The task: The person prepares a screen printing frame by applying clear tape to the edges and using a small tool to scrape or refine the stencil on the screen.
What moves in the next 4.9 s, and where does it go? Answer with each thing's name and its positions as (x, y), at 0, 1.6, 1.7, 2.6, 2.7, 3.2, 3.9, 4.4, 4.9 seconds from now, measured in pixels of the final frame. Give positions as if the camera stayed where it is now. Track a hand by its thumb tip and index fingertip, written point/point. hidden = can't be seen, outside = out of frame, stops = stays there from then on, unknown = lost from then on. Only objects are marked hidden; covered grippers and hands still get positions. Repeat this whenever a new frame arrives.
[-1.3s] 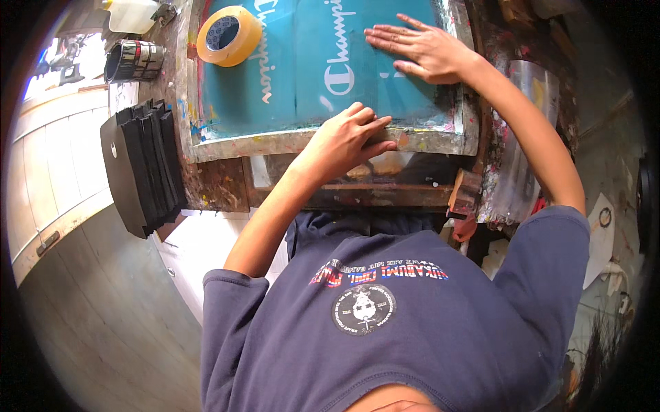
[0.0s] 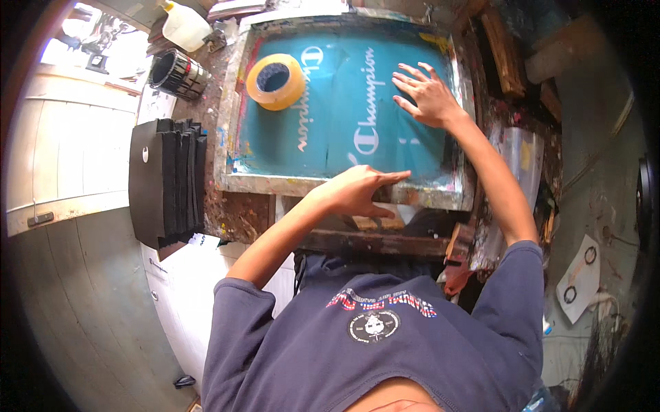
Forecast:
roll of yellowish clear tape: (275, 82) (222, 230) (228, 240) (272, 81) (284, 66) (296, 71) stops
strip of clear tape: hidden hidden hidden (470, 203) (466, 186) (441, 144) (456, 153) (375, 129) (367, 131)
left hand: (385, 212)/(406, 168) (295, 314)/(284, 313) (292, 334)/(290, 337) (300, 108)/(315, 93) (309, 81)/(320, 67) (327, 77)/(326, 61) (385, 111)/(389, 88) (379, 162)/(373, 160) (362, 163)/(358, 164)
right hand: (397, 98)/(391, 78) (550, 281)/(560, 269) (550, 293)/(561, 281) (497, 211)/(498, 201) (498, 203)/(499, 191) (481, 167)/(481, 152) (488, 167)/(487, 153) (387, 95)/(375, 89) (374, 102)/(370, 99)

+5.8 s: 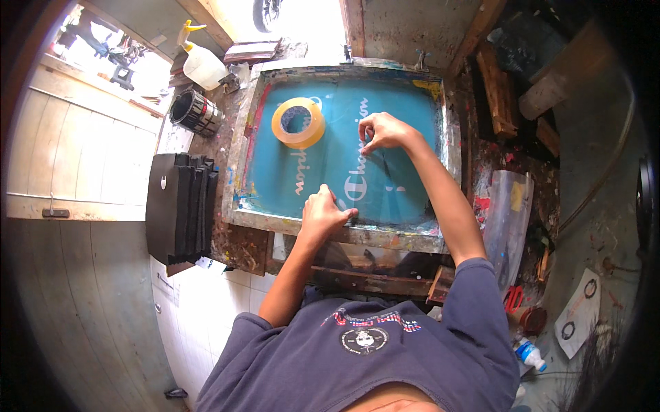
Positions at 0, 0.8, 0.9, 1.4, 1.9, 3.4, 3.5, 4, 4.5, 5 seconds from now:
roll of yellowish clear tape: (298, 123) (298, 123) (298, 123) (298, 123) (304, 150) (190, 264) (193, 237) (290, 111) (296, 118) (296, 118)
strip of clear tape: hidden hidden hidden hidden hidden hidden (437, 275) (432, 208) (401, 177) (411, 186)
left hand: (351, 211)/(330, 200) (371, 231)/(368, 212) (375, 240)/(369, 221) (371, 230)/(369, 211) (308, 158)/(296, 149) (206, 356)/(204, 347) (220, 299)/(217, 302) (315, 114)/(318, 103) (411, 202)/(404, 141) (385, 164)/(386, 161)
right hand: (366, 156)/(366, 140) (370, 163)/(360, 151) (371, 187)/(353, 171) (377, 133)/(372, 109) (346, 131)/(345, 130) (471, 263)/(472, 260) (469, 256)/(472, 247) (470, 227)/(467, 207) (432, 196)/(428, 182) (439, 217)/(441, 212)

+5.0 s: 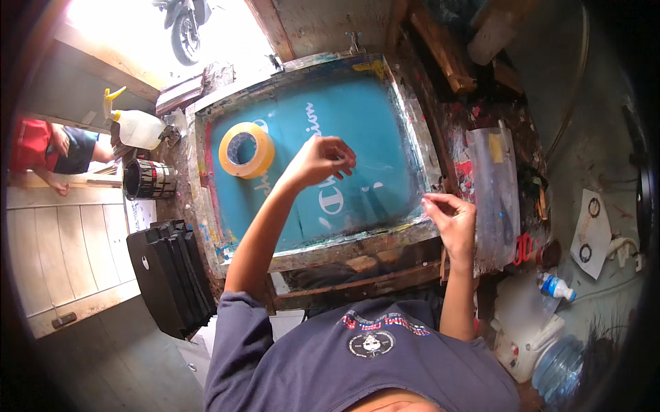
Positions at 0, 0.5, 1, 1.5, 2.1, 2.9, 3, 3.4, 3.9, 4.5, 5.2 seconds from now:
strip of clear tape: (387, 180) (374, 168) (369, 170) (369, 174) (369, 183) (383, 190) (386, 190) (374, 195) stops
left hand: (353, 165)/(352, 161) (362, 138)/(360, 134) (366, 142)/(367, 129) (366, 143)/(363, 127) (368, 143)/(367, 119) (370, 134)/(365, 114) (370, 133)/(363, 114) (374, 160)/(371, 132) (362, 139)/(365, 114) (360, 134)/(366, 113) unknown
right hand: (425, 200)/(425, 194) (393, 214)/(404, 205) (389, 218)/(407, 202) (388, 218)/(407, 200) (391, 217)/(413, 193) (398, 212)/(416, 193) (401, 211)/(415, 192) (371, 224)/(375, 206) (371, 226)/(371, 204) (371, 226)/(383, 183) (377, 206)/(378, 166)

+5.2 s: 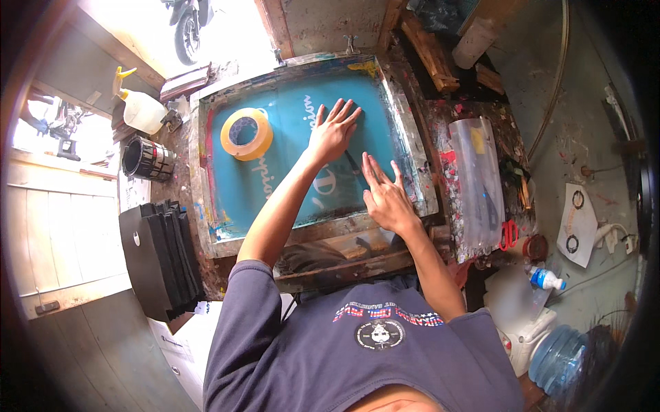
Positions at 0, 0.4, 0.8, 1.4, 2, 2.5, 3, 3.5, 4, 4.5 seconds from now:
roll of yellowish clear tape: (246, 134) (246, 134) (246, 134) (246, 134) (246, 134) (246, 134) (245, 135) (266, 177) (290, 210) (301, 221)
right hand: (368, 190)/(369, 151) (367, 192)/(360, 155) (358, 200)/(371, 167) (362, 203)/(366, 171) (368, 206)/(371, 190) (366, 202)/(365, 197) (274, 115)/(261, 98) (305, 166)/(262, 135) (326, 215)/(298, 181) (326, 204)/(322, 192)

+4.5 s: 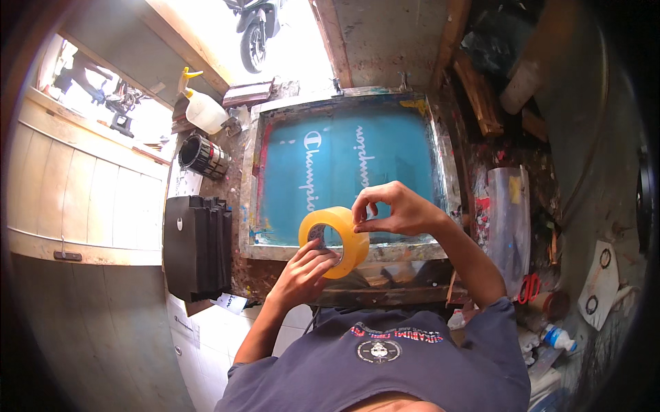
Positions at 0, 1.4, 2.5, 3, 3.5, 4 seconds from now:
roll of yellowish clear tape: (333, 242) (227, 281) (285, 152) (294, 155) stops
strip of clear tape: hidden hidden (442, 217) (415, 209) (425, 212) (428, 213)
left hand: (321, 274)/(336, 259) (257, 336)/(259, 342) (305, 149)/(306, 143) (318, 152)/(306, 138) (406, 195)/(401, 195) (420, 193)/(421, 189)
right hand: (358, 232)/(357, 220) (508, 324)/(526, 309) (471, 227)/(470, 218) (445, 205)/(445, 201) (446, 219)/(448, 217) (434, 232)/(444, 233)

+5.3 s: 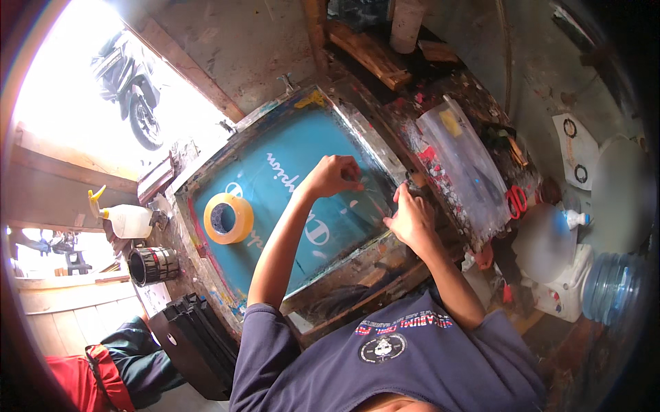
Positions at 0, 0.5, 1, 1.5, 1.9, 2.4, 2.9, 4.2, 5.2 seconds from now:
roll of yellowish clear tape: (228, 218) (228, 218) (228, 218) (228, 218) (232, 212) (292, 306) (324, 324) (290, 405) (239, 233)
left hand: (361, 187)/(356, 175) (360, 183)/(354, 165) (358, 190)/(364, 174) (287, 197)/(281, 187) (256, 216)/(237, 209) (320, 303)/(288, 300) (344, 321)/(332, 299) outside (346, 244)/(323, 216)
right hand: (388, 217)/(399, 198) (397, 209)/(399, 189) (374, 225)/(376, 220) (343, 204)/(349, 200) (267, 169)/(262, 158) (386, 240)/(383, 244) (448, 242)/(444, 241) (440, 237)/(435, 232) (447, 205)/(441, 194)

